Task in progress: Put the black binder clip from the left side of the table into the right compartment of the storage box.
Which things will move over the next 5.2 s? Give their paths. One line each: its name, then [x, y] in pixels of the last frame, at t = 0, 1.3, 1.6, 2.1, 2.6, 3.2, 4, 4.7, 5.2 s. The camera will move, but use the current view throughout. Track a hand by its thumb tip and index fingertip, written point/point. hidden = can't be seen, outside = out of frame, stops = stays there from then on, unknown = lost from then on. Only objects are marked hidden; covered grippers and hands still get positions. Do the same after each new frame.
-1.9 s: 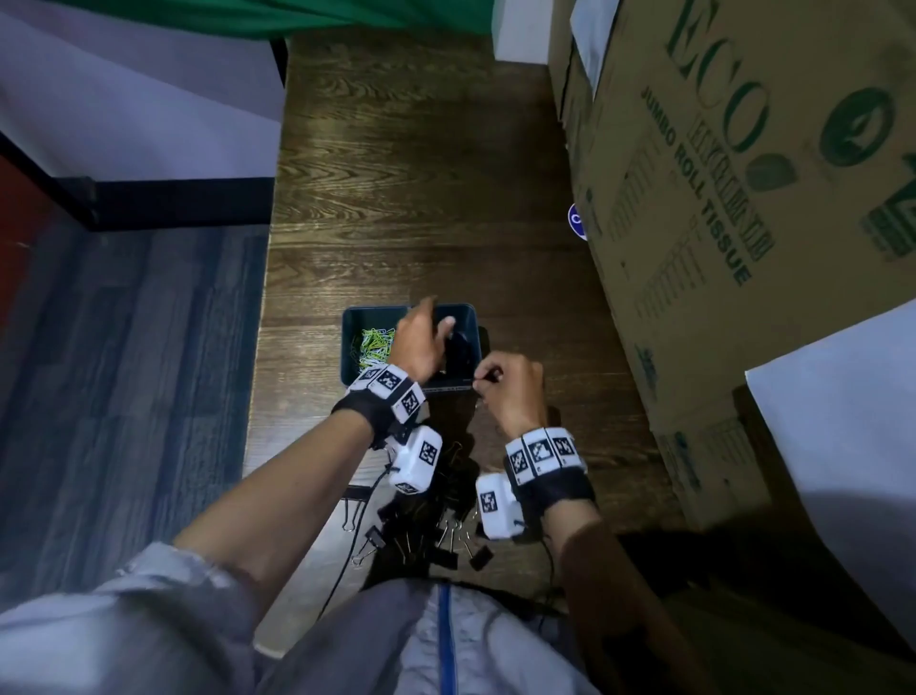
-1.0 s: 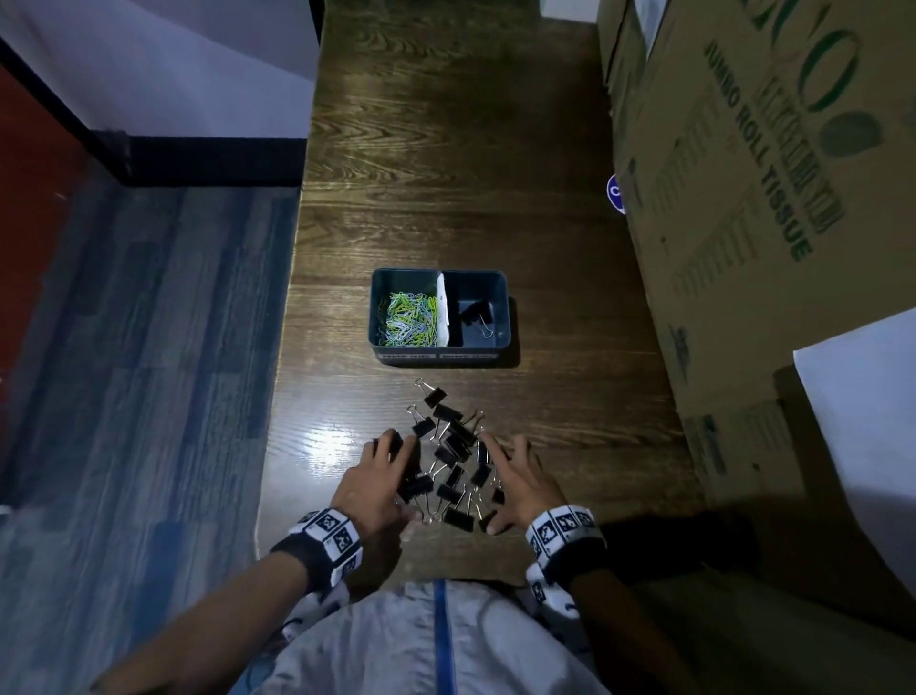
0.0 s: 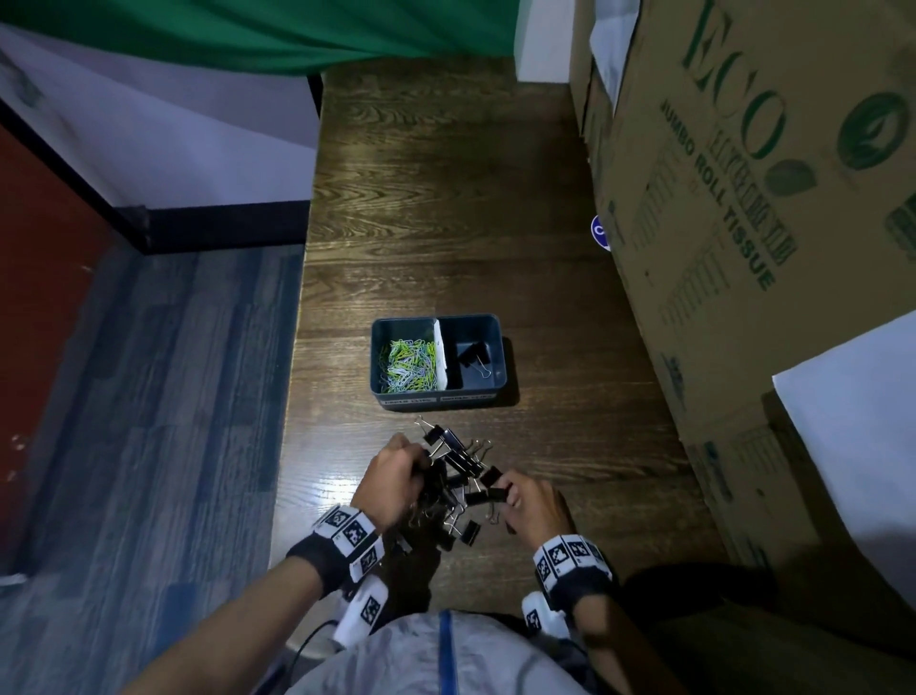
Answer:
black binder clip: hidden hidden [476, 475] [495, 468] [510, 386] hidden hidden hidden hidden
black binder clip: hidden hidden hidden hidden hidden hidden hidden [492, 500] [485, 482]
black binder clip: hidden hidden hidden hidden hidden hidden hidden [416, 492] [438, 476]
left hand: [414, 478]/[426, 469] [434, 511]/[444, 415] [437, 508]/[450, 441] [428, 476]/[435, 447] [443, 491]/[443, 453] [454, 451]/[453, 441] [395, 542]/[388, 483] [430, 538]/[416, 456] [430, 509]/[435, 465]
right hand: [503, 508]/[494, 494] [499, 524]/[479, 443] [493, 501]/[471, 458] [494, 472]/[487, 462] [501, 396]/[498, 389] [520, 411]/[517, 400] [500, 485]/[514, 434] [489, 517]/[483, 454] [486, 505]/[485, 463]

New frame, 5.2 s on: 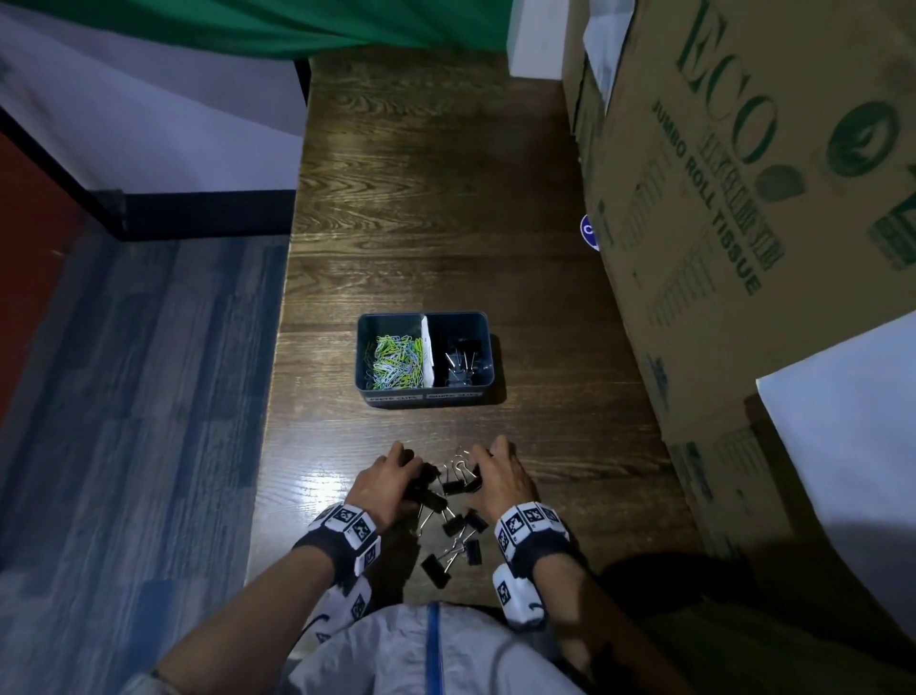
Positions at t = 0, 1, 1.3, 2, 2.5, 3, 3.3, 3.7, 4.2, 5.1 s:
black binder clip: [435, 570] [435, 570] [435, 570] [435, 570] [435, 570] [435, 570] [435, 570] [435, 570] [442, 527] [471, 485]
black binder clip: [471, 480] [473, 364] hidden hidden hidden hidden hidden hidden hidden hidden
black binder clip: [424, 474] [418, 435] hidden hidden hidden hidden hidden hidden hidden hidden
black binder clip: hidden hidden [474, 522] [464, 493] [464, 494] [502, 475] [501, 409] hidden hidden hidden
black binder clip: hidden hidden [430, 515] [425, 494] [420, 486] [419, 452] [452, 352] hidden hidden hidden
black binder clip: hidden hidden hidden hidden hidden hidden hidden [418, 449] [432, 473] [426, 417]
left hand: [415, 507]/[420, 463] [421, 441]/[422, 429] [419, 574]/[419, 481] [414, 519]/[425, 483] [413, 512]/[424, 471] [409, 470]/[421, 448] [457, 367]/[455, 338] [411, 456]/[419, 431] [426, 496]/[439, 456] [425, 432]/[433, 418]
right hand: [471, 503]/[471, 461] [471, 378]/[488, 349] [479, 547]/[483, 464] [457, 534]/[459, 476] [464, 503]/[454, 483] [491, 481]/[485, 478] [488, 418]/[485, 411] [467, 419]/[467, 389] [445, 544]/[441, 481] [477, 501]/[474, 503]

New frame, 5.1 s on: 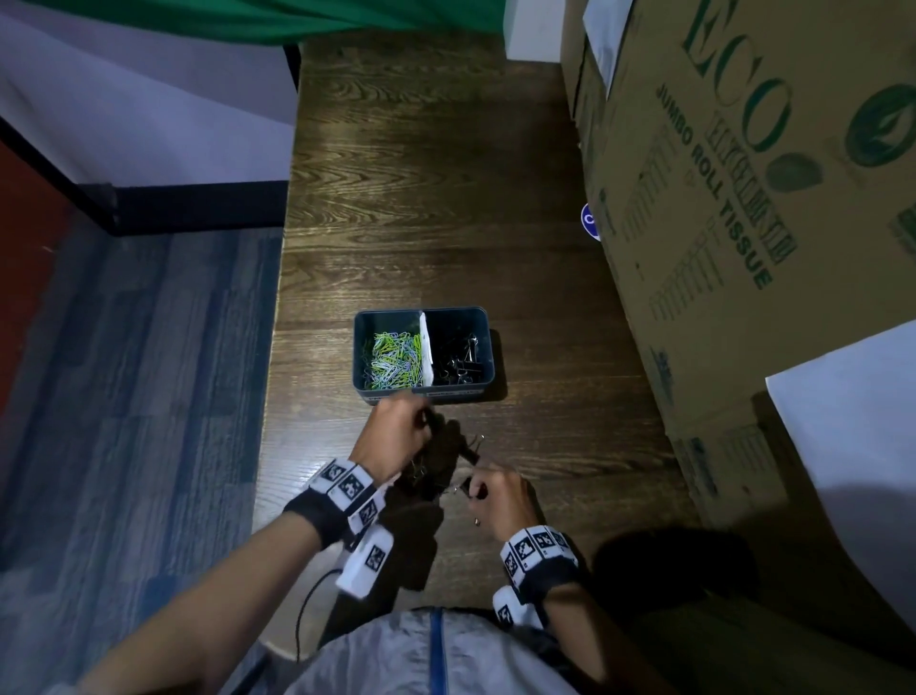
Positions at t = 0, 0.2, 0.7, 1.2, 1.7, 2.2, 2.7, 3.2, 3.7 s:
black binder clip: [472, 489] [484, 475] [490, 387] hidden hidden hidden hidden hidden hidden
black binder clip: [425, 417] [452, 354] hidden hidden hidden hidden hidden hidden hidden
black binder clip: hidden hidden [473, 490] [470, 494] [487, 485] [484, 348] hidden hidden hidden
black binder clip: [469, 454] [469, 454] [469, 454] [469, 454] [469, 454] [469, 454] [480, 471] [491, 489] [482, 362]
black binder clip: hidden hidden hidden [399, 462] [427, 427] hidden hidden hidden hidden
black binder clip: hidden hidden hidden hidden hidden [385, 499] [390, 482] [442, 393] hidden
left hand: [425, 432]/[432, 418] [442, 372]/[456, 345] [427, 500]/[435, 436] [416, 491]/[416, 477] [431, 445]/[440, 426] [405, 441]/[414, 427] [388, 529]/[397, 502] [438, 410]/[446, 400] [457, 470]/[452, 448]
right hand: [479, 500]/[476, 503] [477, 483]/[470, 478] [476, 389]/[482, 374] [470, 507]/[467, 478] [477, 492]/[486, 480] [472, 361]/[481, 335] [483, 487]/[462, 459] [485, 491]/[482, 487] [474, 374]/[474, 358]

